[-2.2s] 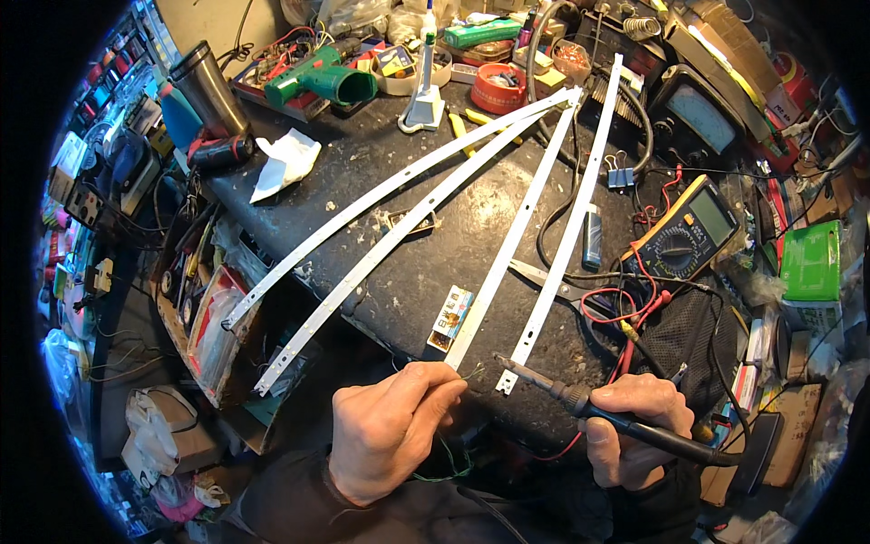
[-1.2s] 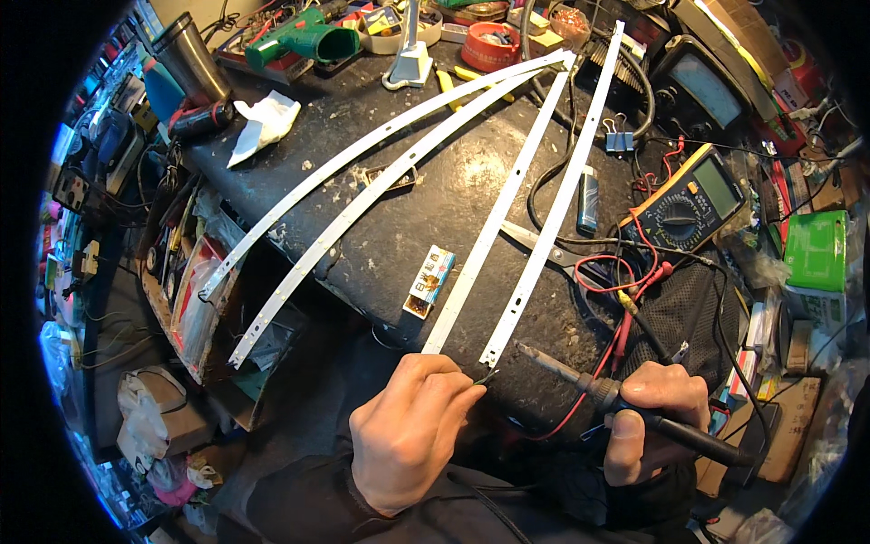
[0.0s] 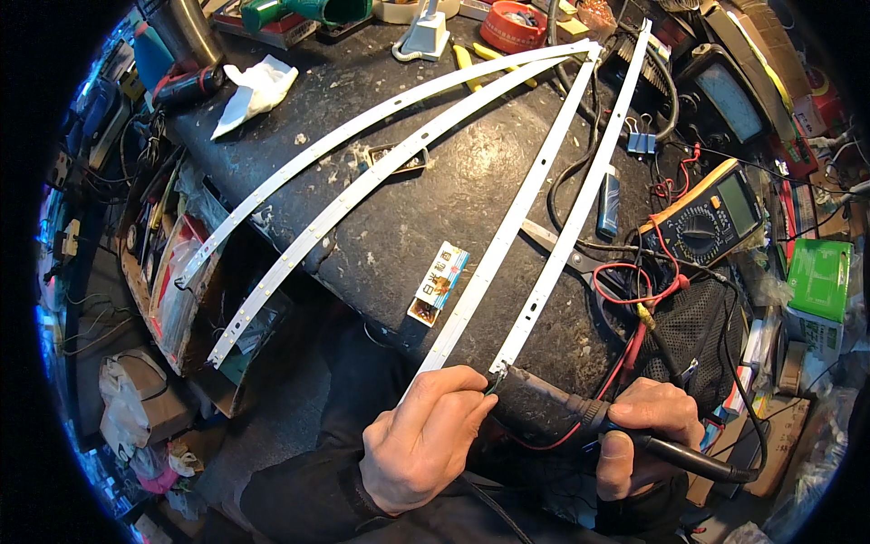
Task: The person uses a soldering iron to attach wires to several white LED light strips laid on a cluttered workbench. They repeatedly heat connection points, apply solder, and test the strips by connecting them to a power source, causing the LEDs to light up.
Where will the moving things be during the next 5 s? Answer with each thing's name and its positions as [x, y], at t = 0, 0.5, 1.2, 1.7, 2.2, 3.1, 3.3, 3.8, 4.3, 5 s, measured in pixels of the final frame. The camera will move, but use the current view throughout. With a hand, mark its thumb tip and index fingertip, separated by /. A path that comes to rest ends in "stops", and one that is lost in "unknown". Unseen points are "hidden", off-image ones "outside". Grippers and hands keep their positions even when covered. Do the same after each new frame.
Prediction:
right hand: [586, 438]/[614, 402] [587, 434]/[613, 403] [578, 428]/[600, 401] [579, 431]/[604, 401] [576, 429]/[596, 403] [604, 440]/[631, 404] [587, 432]/[610, 404] [586, 429]/[607, 404] [593, 435]/[617, 407] [594, 422]/[610, 402]

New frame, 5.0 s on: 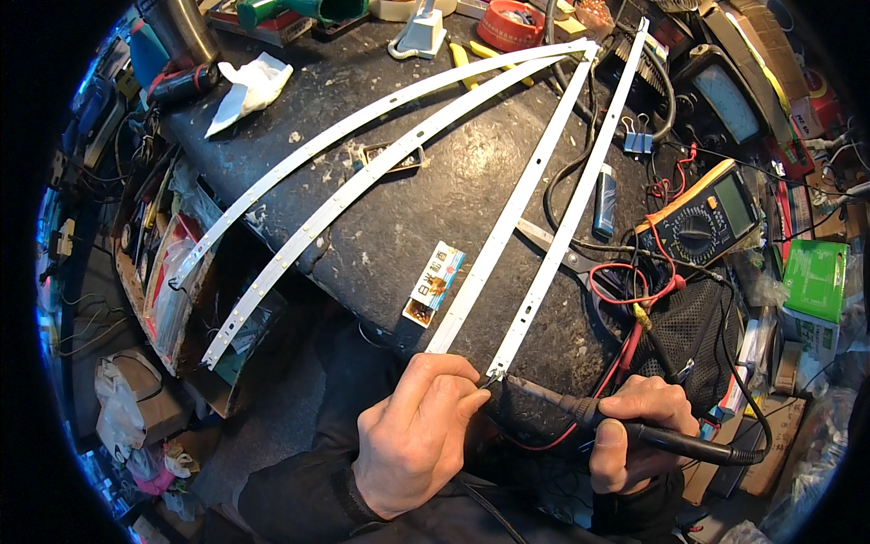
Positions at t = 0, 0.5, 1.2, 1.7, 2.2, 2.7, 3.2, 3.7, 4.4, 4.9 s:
black-handled soldering iron: [613, 420] [613, 423] [591, 438] [589, 443] [587, 443] [587, 442] stops
right hand: [590, 423]/[607, 402] [589, 428]/[608, 404] [568, 441]/[587, 425] [558, 451]/[584, 433] [559, 450]/[584, 432] [558, 450]/[583, 432] [560, 455]/[586, 435] [561, 451]/[591, 426] stops

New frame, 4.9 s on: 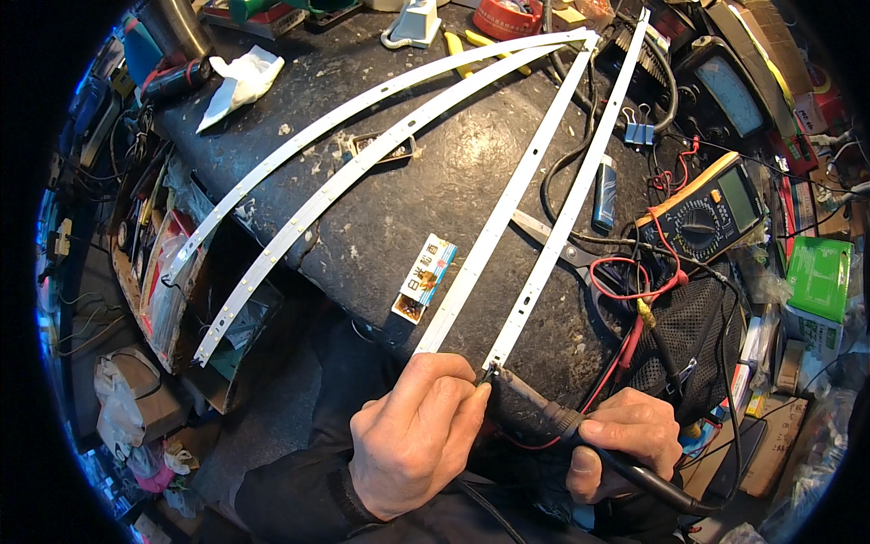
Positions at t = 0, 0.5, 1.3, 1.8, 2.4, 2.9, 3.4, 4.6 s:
black-handled soldering iron: [589, 438] [606, 450] [639, 415] [852, 185] [704, 8] hidden hidden hidden
thin green wire: [483, 379] [482, 380] [482, 365] hidden hidden hidden [420, 461] hidden
white paper tissue: [241, 82] [241, 82] [241, 82] [241, 82] [241, 82] [241, 82] [241, 82] [385, 428]
left hand: [481, 393]/[470, 395] [485, 392]/[473, 397] [485, 385]/[470, 393] [488, 371]/[470, 375] [497, 374]/[481, 376] [493, 375]/[477, 374] [411, 470]/[405, 459] outside/[306, 499]
right hand: [555, 449]/[584, 425] [576, 467]/[615, 435] [621, 425]/[648, 396] unknown

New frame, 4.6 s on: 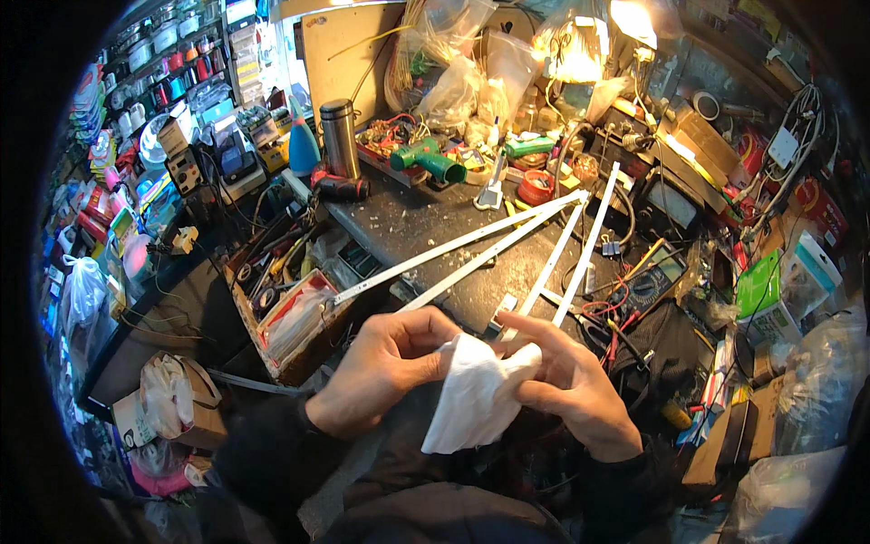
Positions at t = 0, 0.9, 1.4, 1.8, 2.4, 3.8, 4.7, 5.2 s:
white paper tissue: [476, 390] [500, 474] hidden hidden hidden hidden [509, 375] [544, 401]
left hand: [466, 353]/[468, 348] [421, 440]/[421, 404] [379, 513]/[404, 502] [312, 398]/[330, 403] [357, 420]/[361, 393] [372, 415]/[365, 395] [475, 395]/[474, 368] [442, 360]/[447, 346]
right hand: [517, 394]/[503, 320] [522, 479]/[498, 462] outside outside [674, 491]/[560, 535] [594, 528]/outside [496, 403]/[491, 391] [525, 403]/[514, 399]

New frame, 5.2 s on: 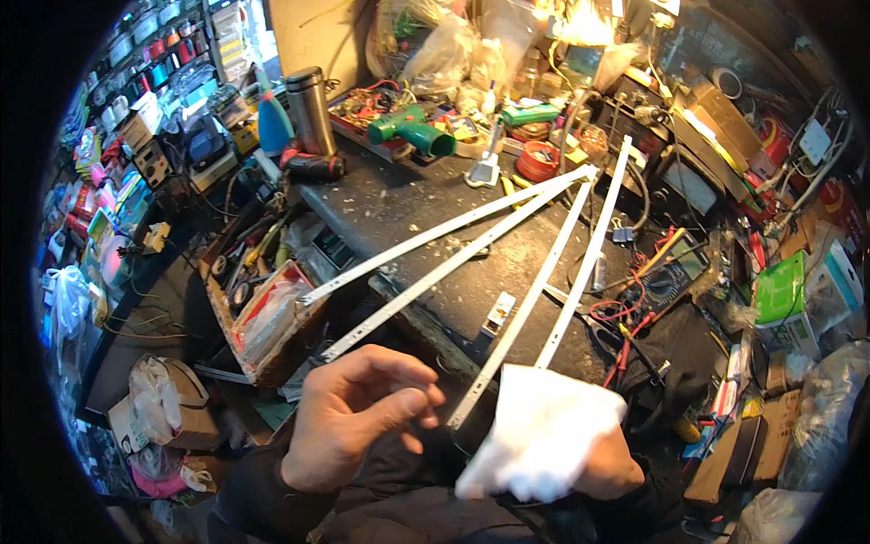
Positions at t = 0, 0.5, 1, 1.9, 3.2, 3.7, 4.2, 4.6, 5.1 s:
white LED strip: [598, 235] [598, 235] [598, 235] [598, 235] [598, 235] [584, 264] [588, 264] [586, 274] [585, 281]
white LED strip: [540, 280] [540, 280] [540, 280] [540, 280] [540, 280] [529, 301] [527, 303] [523, 309] [523, 312]
white paper tissue: [544, 432] outside hidden hidden [406, 170] stops
left hand: [419, 395]/[426, 372] [409, 420]/[413, 401] [394, 416]/[396, 401] [375, 431]/[371, 415] [452, 387]/[460, 387] [464, 391]/[478, 399] [455, 392]/[474, 402] [454, 429]/[466, 414] [452, 432]/[466, 415]
right hand: [521, 450]/[508, 443] outside outside outside [571, 316]/[581, 313] [560, 318]/[578, 303] [569, 309]/[588, 292] stops

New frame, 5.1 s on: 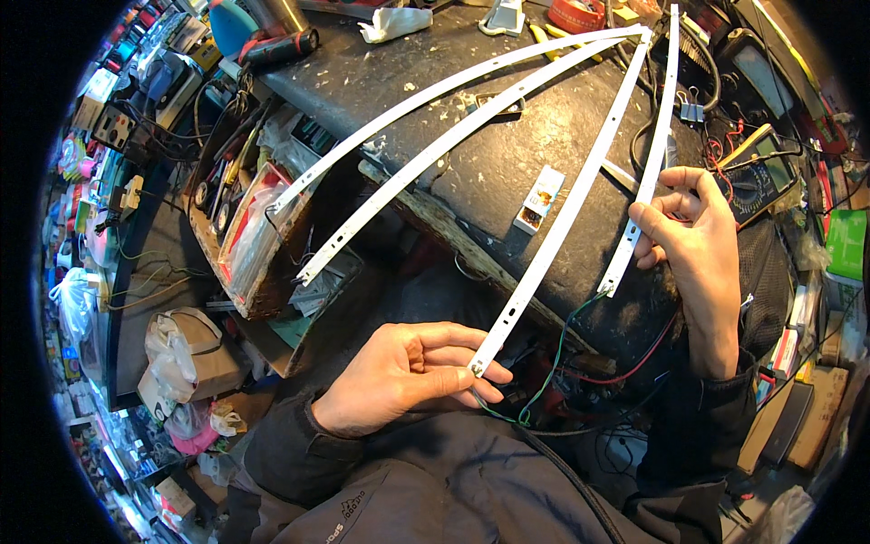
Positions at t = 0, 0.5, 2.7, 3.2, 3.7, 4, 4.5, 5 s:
thin green wire: [525, 413] [525, 413] [444, 463] [463, 472] [444, 492] [436, 490] stops
white LED strip: [654, 163] [665, 125] [607, 260] [630, 257] [627, 262] stops
white LED strip: [576, 200] [593, 160] [583, 232] [581, 229] [581, 234] stops
left hand: [473, 374]/[493, 342] [498, 339]/[512, 316] [520, 393]/[545, 347] [510, 378]/[536, 356] [511, 377]/[539, 367] [502, 358]/[537, 365] [501, 359]/[536, 366] [502, 365]/[535, 370]
right hand: [637, 202]/[659, 179] [627, 212]/[652, 175] [576, 281]/[566, 275] [603, 281]/[587, 266] stops

